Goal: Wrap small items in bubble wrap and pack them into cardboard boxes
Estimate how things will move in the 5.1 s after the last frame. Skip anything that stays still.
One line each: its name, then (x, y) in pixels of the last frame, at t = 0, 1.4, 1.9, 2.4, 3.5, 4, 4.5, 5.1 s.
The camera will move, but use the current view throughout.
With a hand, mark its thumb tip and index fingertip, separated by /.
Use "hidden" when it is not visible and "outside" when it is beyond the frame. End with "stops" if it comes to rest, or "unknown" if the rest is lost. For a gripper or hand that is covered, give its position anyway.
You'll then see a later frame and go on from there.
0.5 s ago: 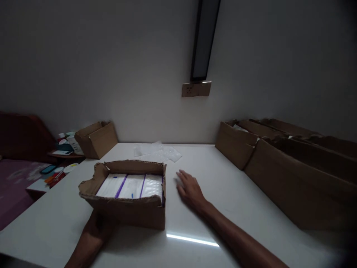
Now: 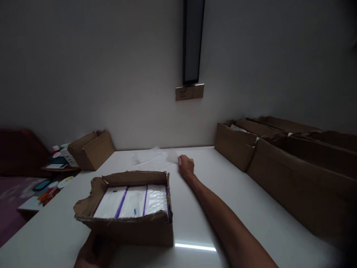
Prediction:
cardboard box with purple-and-white packs: (131, 210) (165, 201) (166, 193) (167, 186) (152, 171) (152, 171) (155, 162) (155, 162)
long bubble wrap strip: (173, 157) (217, 200) stops
wide bubble wrap sheet: (148, 157) (148, 157) (148, 157) (122, 187) (146, 256) (167, 267) (167, 264) outside
left hand: (110, 234)/(106, 225) (134, 234)/(133, 220) (140, 158)/(137, 153) (118, 200)/(118, 196) (128, 264)/(140, 240) (142, 205)/(129, 185) (145, 209)/(138, 188) outside

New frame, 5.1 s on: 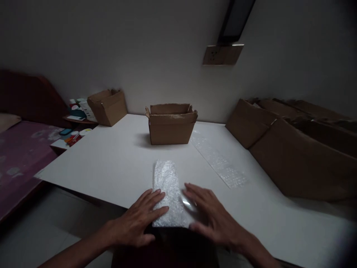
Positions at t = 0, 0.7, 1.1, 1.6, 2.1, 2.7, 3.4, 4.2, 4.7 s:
long bubble wrap strip: (218, 160) (218, 160) (218, 160) (218, 160) (218, 160) (218, 160) (218, 160) (218, 160) (200, 164)
wide bubble wrap sheet: (169, 194) (156, 186) (155, 183) (166, 164) (172, 184) (171, 185) (173, 107) (174, 113) (172, 114)
left hand: (153, 235)/(169, 208) (133, 187)/(146, 176) (140, 191)/(143, 179) (140, 172)/(148, 162) (163, 196)/(171, 179) (151, 186)/(152, 187) (158, 107)/(160, 104) (169, 105)/(164, 112) (140, 134)/(140, 132)
right hand: (190, 221)/(183, 190) (164, 188)/(155, 182) (178, 165)/(168, 160) (190, 163)/(181, 156) (183, 194)/(176, 178) (189, 183)/(192, 185) (189, 108)/(187, 107) unknown

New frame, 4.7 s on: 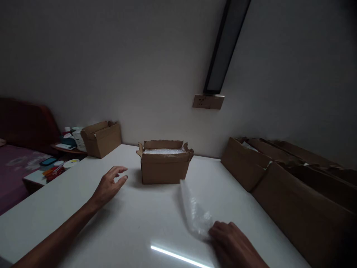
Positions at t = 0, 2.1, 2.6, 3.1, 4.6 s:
cardboard box with purple-and-white packs: (165, 162) (224, 162) (224, 157) stops
cardboard box with white product carton: (102, 139) (102, 139) (102, 139) (110, 137) (179, 189)
long bubble wrap strip: (195, 212) (149, 222) stops
left hand: (127, 174)/(127, 170) (221, 186)/(222, 173) (136, 149)/(135, 146) (116, 132)/(114, 129) (146, 199)/(148, 183)
right hand: (212, 237)/(209, 243) (230, 194)/(229, 186) (195, 198)/(193, 187) unknown

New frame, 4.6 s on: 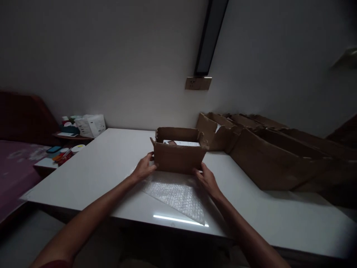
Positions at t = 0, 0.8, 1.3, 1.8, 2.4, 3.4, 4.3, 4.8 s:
cardboard box with white product carton: (178, 153) (174, 145) (174, 143) (176, 140) (176, 140) (176, 140) (176, 140) (183, 152)
long bubble wrap strip: (176, 198) (187, 205) (182, 207) (176, 210) (172, 187) (171, 196) (200, 199) (203, 172)
left hand: (155, 162)/(154, 152) (152, 170)/(155, 169) (163, 163)/(165, 155) (150, 225)/(167, 198) (162, 200)/(165, 186) (161, 200)/(164, 190) (169, 154)/(173, 143) (185, 154)/(186, 158)
right hand: (195, 166)/(194, 160) (215, 227)/(215, 220) unknown

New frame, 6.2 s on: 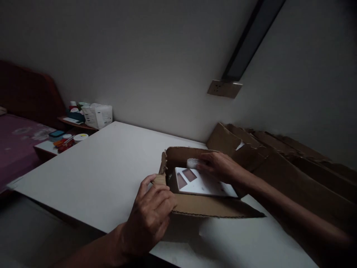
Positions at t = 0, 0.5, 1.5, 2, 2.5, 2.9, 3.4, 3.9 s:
cardboard box with white product carton: (201, 186) (197, 185) (253, 207) (260, 223) (272, 202) (270, 195) stops
long bubble wrap strip: (194, 163) (196, 164) (257, 188) (257, 188) (257, 188) (257, 188) (289, 177) outside
left hand: (164, 207)/(179, 206) (161, 207)/(176, 204) (207, 202)/(203, 186) (218, 205)/(218, 191) (237, 199)/(225, 179) (235, 208)/(233, 187) (235, 207)/(235, 185) (241, 203)/(234, 182)
right hand: (198, 164)/(201, 168) (197, 165)/(203, 170) (273, 238)/(271, 241) outside/(294, 249) (280, 254)/(283, 236) (293, 255)/(280, 238) (293, 179)/(272, 172) outside

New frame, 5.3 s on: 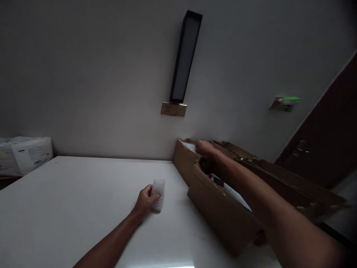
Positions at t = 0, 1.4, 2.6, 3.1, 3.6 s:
long bubble wrap strip: (158, 195) (156, 194) (155, 196) (128, 170) (140, 172)
wide bubble wrap sheet: (190, 147) (164, 178) (154, 158) (145, 158) (145, 158)
small folded bubble wrap: hidden hidden (158, 182) (128, 162) (128, 164)
left hand: (160, 194)/(158, 190) (160, 185)/(157, 185) (159, 168)/(149, 158) (146, 170)/(149, 171) (169, 191)/(178, 182)

